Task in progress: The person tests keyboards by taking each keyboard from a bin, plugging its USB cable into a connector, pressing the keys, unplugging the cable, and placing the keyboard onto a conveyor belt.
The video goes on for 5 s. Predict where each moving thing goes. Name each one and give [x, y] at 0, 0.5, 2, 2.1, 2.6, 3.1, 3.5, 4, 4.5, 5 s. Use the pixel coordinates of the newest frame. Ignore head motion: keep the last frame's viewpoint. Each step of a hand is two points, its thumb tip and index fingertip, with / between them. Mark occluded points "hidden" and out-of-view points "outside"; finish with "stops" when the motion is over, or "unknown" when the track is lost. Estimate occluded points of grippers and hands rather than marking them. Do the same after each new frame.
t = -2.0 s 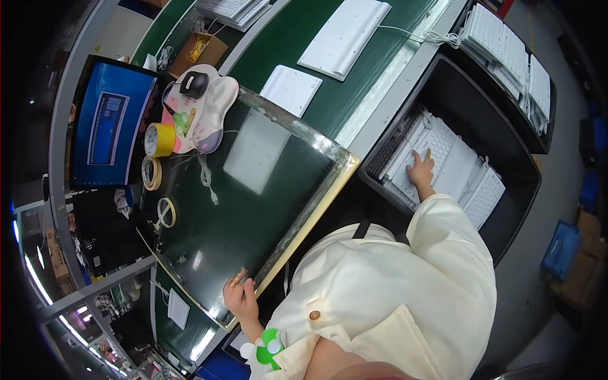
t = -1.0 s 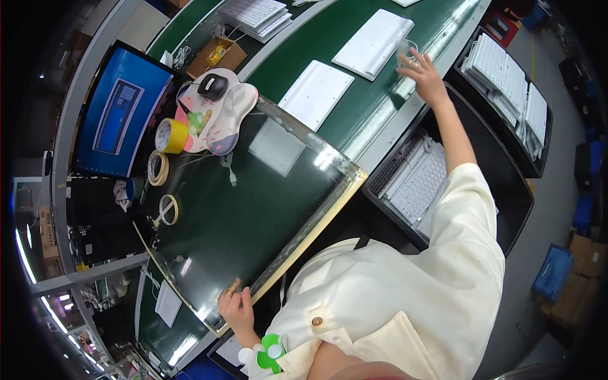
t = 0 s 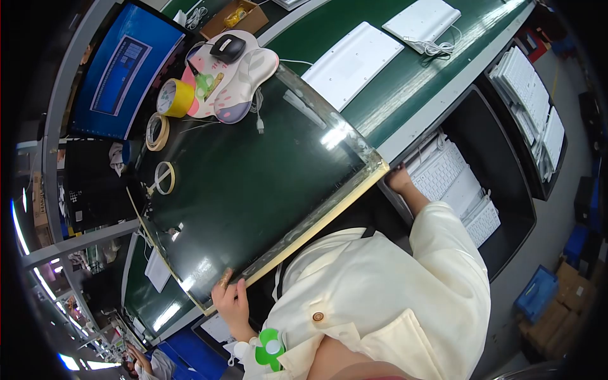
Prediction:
white wired keyboard: [418, 157] [476, 153] [240, 234] [240, 234] [240, 234] [240, 234] [240, 234] [245, 232] [246, 226] [252, 242]
USB socket on a cable: hidden [171, 231] [171, 231] [171, 231] [174, 227] [169, 227] [169, 230] [166, 219] stops
left hand: [242, 281]/[238, 287] [240, 274]/[234, 277] [186, 279]/[167, 269] [180, 274]/[166, 264] [177, 235]/[169, 228] [174, 237]/[165, 228] [174, 239]/[164, 231] [203, 276]/[189, 264] [236, 288]/[193, 263] [224, 286]/[195, 269]
right hand: [390, 182]/[389, 178] [493, 165]/[494, 164] [210, 127]/[212, 110] [191, 159]/[182, 146] [185, 227]/[185, 217] [175, 230]/[174, 226] [172, 237]/[170, 232] [304, 201]/[298, 180] [266, 178]/[260, 156] [311, 212]/[308, 206]

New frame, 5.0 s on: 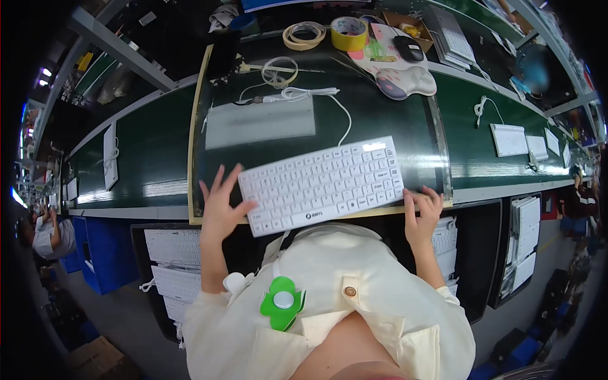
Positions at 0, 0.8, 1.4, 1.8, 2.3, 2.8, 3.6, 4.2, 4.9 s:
white wired keyboard: [321, 186] [326, 162] stops
left hand: [256, 206]/[238, 168] [266, 197]/[247, 153] [263, 210]/[253, 195] [355, 181]/[363, 159] [249, 186]/[243, 166] [268, 208]/[265, 185] [262, 206]/[255, 182] [286, 124]/[287, 104] [273, 107]/[272, 101]
right hand: [406, 196]/[405, 191] [387, 95]/[392, 74] [313, 215]/[312, 193] [353, 159]/[344, 135] [265, 181]/[254, 155] [285, 194]/[270, 165] [369, 179]/[373, 153] [394, 180]/[398, 174] [392, 180]/[401, 165]

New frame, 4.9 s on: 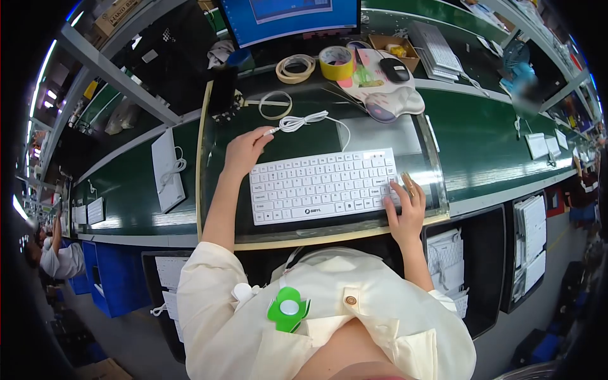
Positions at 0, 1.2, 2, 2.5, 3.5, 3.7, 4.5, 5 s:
white wired keyboard: [324, 186] [521, 156] stops
white wired keyboard: hidden [473, 276] [455, 282] [482, 263] [318, 198] [315, 198] [315, 198] [329, 197]
USB socket on a cable: [265, 134] [252, 149] [252, 149] [252, 149] [252, 149] [252, 149] [268, 140] [246, 136]
left hand: [271, 140]/[270, 135] [322, 216]/[324, 211] [321, 224]/[320, 219] [363, 234]/[370, 228] [244, 188]/[236, 172] [230, 194]/[224, 179] [266, 151]/[262, 141] [268, 213]/[254, 194]
right hand: [386, 200]/[393, 185] [486, 204]/[491, 199] [431, 279]/[450, 280] [471, 274]/[473, 266] [360, 95]/[357, 83] [360, 94]/[361, 87] [282, 148]/[273, 142] [399, 200]/[413, 183]

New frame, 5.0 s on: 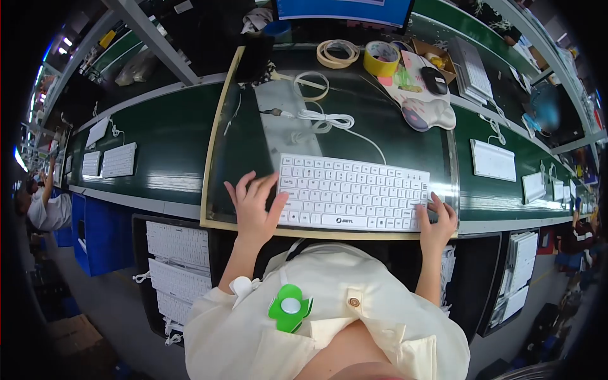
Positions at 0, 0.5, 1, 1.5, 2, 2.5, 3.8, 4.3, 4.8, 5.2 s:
white wired keyboard: [352, 194] [353, 188] [355, 188] [353, 188] [354, 184] [354, 184] [354, 184] [354, 184] [355, 181] [361, 182]
left hand: [287, 199]/[275, 175] [291, 226]/[275, 171] [285, 184]/[281, 144] [285, 217]/[273, 171] [297, 218]/[287, 191] [309, 195]/[311, 174] [261, 208]/[263, 187] [287, 202]/[296, 177] [400, 226]/[416, 225] [268, 200]/[280, 195]
right hand: [417, 209]/[433, 196] [420, 189]/[426, 178] [423, 199]/[432, 184] [424, 179]/[428, 165] [413, 207]/[424, 191] [300, 195]/[294, 175] [287, 197]/[282, 168] [329, 187]/[326, 168] [445, 208]/[448, 196] [428, 171]/[437, 148]

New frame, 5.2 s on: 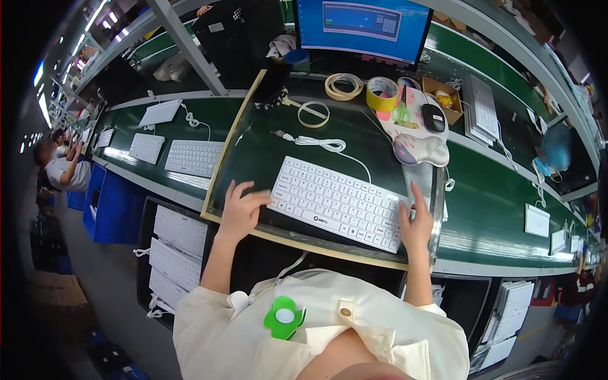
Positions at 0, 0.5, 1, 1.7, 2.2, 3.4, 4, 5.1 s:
white wired keyboard: [339, 204] [336, 200] [336, 202] [353, 213] [461, 250] [527, 242] stops
white wired keyboard: hidden hidden hidden hidden hidden [146, 198] [251, 199] [308, 205]
USB socket on a cable: [279, 133] [279, 133] [286, 133] [296, 132] [281, 143] stops
left hand: [256, 205]/[267, 203] [268, 203]/[272, 196] [298, 149]/[301, 136] [295, 133]/[297, 123] [219, 144]/[221, 136] [137, 241]/[138, 235] [183, 207]/[185, 196] [238, 198]/[241, 185]
right hand: [404, 204]/[415, 182] [363, 230]/[365, 219] [404, 218]/[413, 205] [402, 231]/[407, 217] [468, 258]/[468, 252] [472, 192]/[476, 168] unknown

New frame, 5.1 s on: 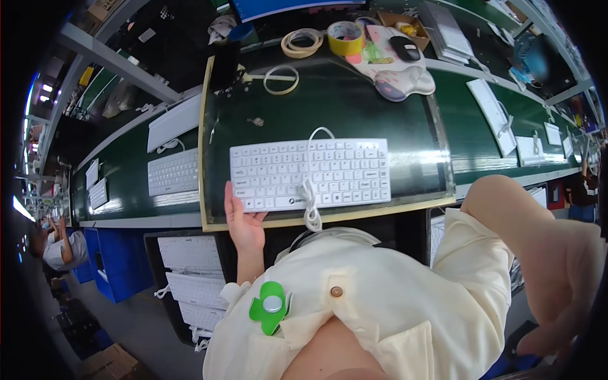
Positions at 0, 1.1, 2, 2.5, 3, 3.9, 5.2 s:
white wired keyboard: [310, 175] [318, 175] [318, 175] [318, 175] [318, 175] [318, 175] [337, 170]
white wired keyboard: [175, 172] [175, 172] [175, 172] [175, 172] [197, 168] [160, 187] [191, 161]
USB socket on a cable: [257, 122] [274, 120] [280, 123] [270, 117] [243, 119] stops
left hand: [234, 196]/[232, 181] [271, 130]/[266, 118] [277, 129]/[270, 121] [271, 129]/[266, 121] [191, 142]/[177, 146] [139, 223]/[135, 226] [282, 219]/[259, 160]

